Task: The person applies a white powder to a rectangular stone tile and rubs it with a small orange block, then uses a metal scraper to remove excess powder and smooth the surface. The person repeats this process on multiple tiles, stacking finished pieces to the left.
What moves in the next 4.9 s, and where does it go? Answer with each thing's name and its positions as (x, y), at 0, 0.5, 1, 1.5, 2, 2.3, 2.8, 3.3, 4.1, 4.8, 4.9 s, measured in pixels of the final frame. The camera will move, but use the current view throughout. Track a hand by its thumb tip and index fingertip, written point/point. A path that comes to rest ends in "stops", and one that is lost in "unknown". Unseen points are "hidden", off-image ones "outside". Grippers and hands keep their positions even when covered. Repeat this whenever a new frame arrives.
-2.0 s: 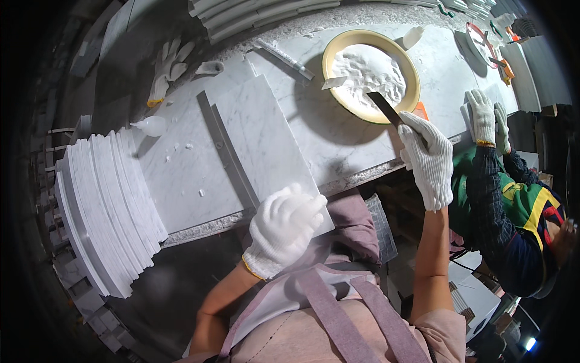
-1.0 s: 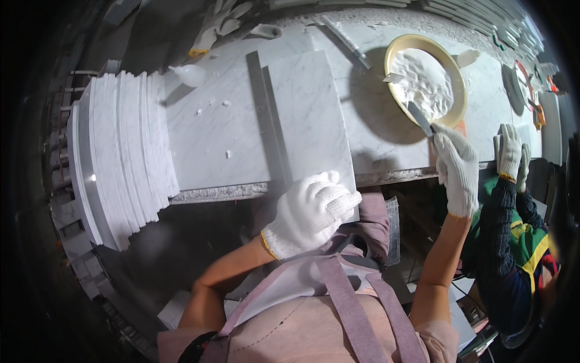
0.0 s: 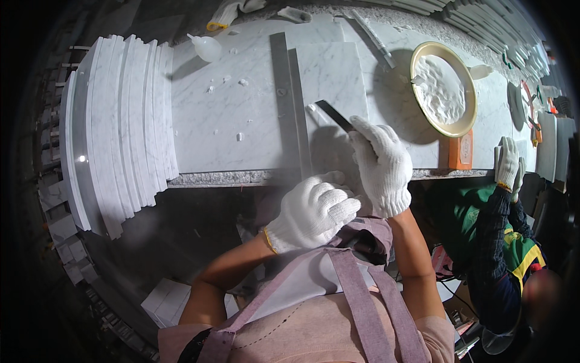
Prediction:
flat metal scraper blade: (336, 117) (385, 143) (338, 126) (320, 113) (320, 116) (320, 110) (321, 120) (319, 138) (323, 119) (323, 151) (317, 161)
small translucent squeeze bottle: (208, 49) (208, 49) (208, 49) (208, 49) (208, 49) (208, 49) (208, 49) (208, 49) (202, 52) (253, 124) (261, 122)
left hand: (348, 216)/(354, 203) (340, 212)/(351, 204) (320, 190)/(325, 176) (323, 188)/(327, 175) (327, 190)/(327, 175) (325, 190)/(324, 174) (325, 188)/(328, 173) (285, 148)/(276, 132) (220, 47)/(205, 46) (261, 128)/(250, 106) (264, 129)/(256, 104)
right hand: (359, 134)/(358, 113) (379, 162)/(367, 156) (349, 147)/(342, 115) (336, 139)/(330, 114) (333, 149)/(325, 122) (330, 145)/(325, 115) (331, 153)/(324, 121) (332, 173)/(327, 143) (333, 154)/(332, 123) (331, 182)/(326, 151) (328, 193)/(320, 165)

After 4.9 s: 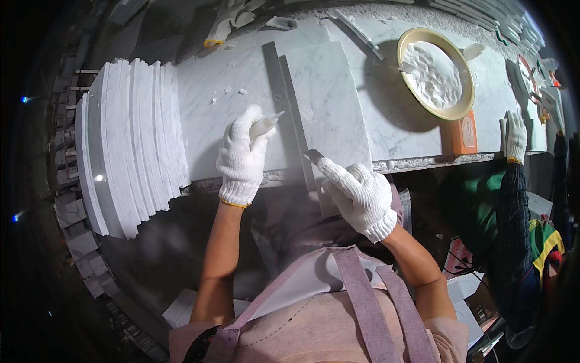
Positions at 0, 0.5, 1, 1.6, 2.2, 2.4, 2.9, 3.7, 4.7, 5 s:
flat metal scraper blade: (315, 157) (313, 158) (312, 158) (313, 157) (312, 157) (313, 157) (325, 157) (426, 90) (346, 68) (333, 64)
small translucent squeeze bottle: (262, 126) (273, 120) (276, 118) (278, 116) (278, 115) (277, 116) (220, 92) (243, 81) (270, 115) (272, 114)
left hand: (266, 133)/(256, 111) (268, 128)/(270, 104) (267, 126)/(271, 102) (269, 123)/(273, 101) (269, 124)/(274, 101) (268, 125)/(272, 102) (235, 94)/(216, 84) (251, 86)/(235, 75) (283, 120)/(267, 107) (290, 118)/(273, 107)
right hand: (330, 188)/(318, 161) (330, 186)/(318, 158) (329, 185)/(318, 159) (329, 186)/(318, 160) (328, 184)/(319, 160) (331, 186)/(319, 159) (343, 190)/(338, 159) (440, 103)/(437, 96) (361, 79)/(358, 68) (352, 76)/(349, 60)

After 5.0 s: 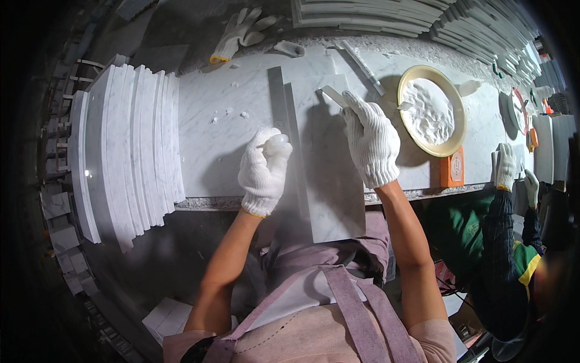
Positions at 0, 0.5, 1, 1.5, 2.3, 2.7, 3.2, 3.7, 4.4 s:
flat metal scraper blade: (336, 97) (365, 119) (338, 106) (322, 91) (322, 92) (335, 110) (322, 132) stops
small translucent squeeze bottle: (275, 144) (278, 144) (265, 143) (265, 142) (264, 143) (262, 117) (287, 94) (294, 91) (295, 91)
left hand: (289, 146)/(274, 134) (286, 149)/(274, 131) (279, 147)/(256, 130) (280, 147)/(255, 131) (279, 145)/(259, 129) (270, 120)/(254, 100) (279, 102)/(284, 79) (280, 99)/(289, 77) (281, 98)/(291, 76)
right hand: (353, 110)/(352, 94) (367, 132)/(354, 125) (345, 121)/(344, 100) (336, 109)/(330, 89) (334, 114)/(328, 94) (349, 142)/(345, 115) (334, 162)/(332, 138) (331, 168)/(330, 135) (330, 167)/(329, 135)

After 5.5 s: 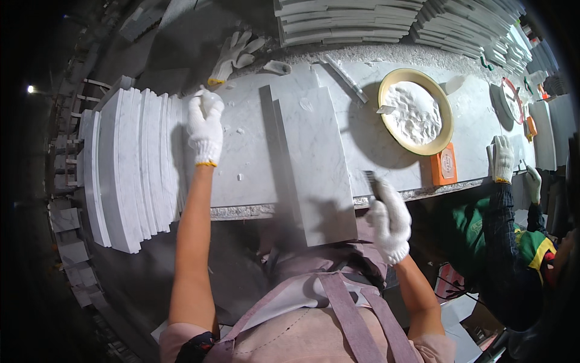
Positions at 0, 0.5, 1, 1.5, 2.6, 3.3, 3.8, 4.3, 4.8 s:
flat metal scraper blade: (373, 184) (433, 186) (381, 198) (390, 210) (353, 182) (366, 150) (387, 173) (373, 159) (333, 109)
left hand: (218, 104)/(206, 93) (217, 97)/(201, 93) (278, 152)/(251, 119) (303, 151)/(284, 105) (290, 87)/(284, 58) (366, 173)/(358, 167) (341, 114)/(344, 120) (298, 109)/(297, 83) (289, 131)/(286, 123)
right hand: (379, 203)/(380, 179) (419, 212)/(443, 187) (376, 220)/(376, 203) (385, 227)/(386, 212) (362, 205)/(360, 190) (368, 195)/(378, 159) (383, 200)/(389, 172) (374, 183)/(370, 175) (350, 131)/(349, 114)

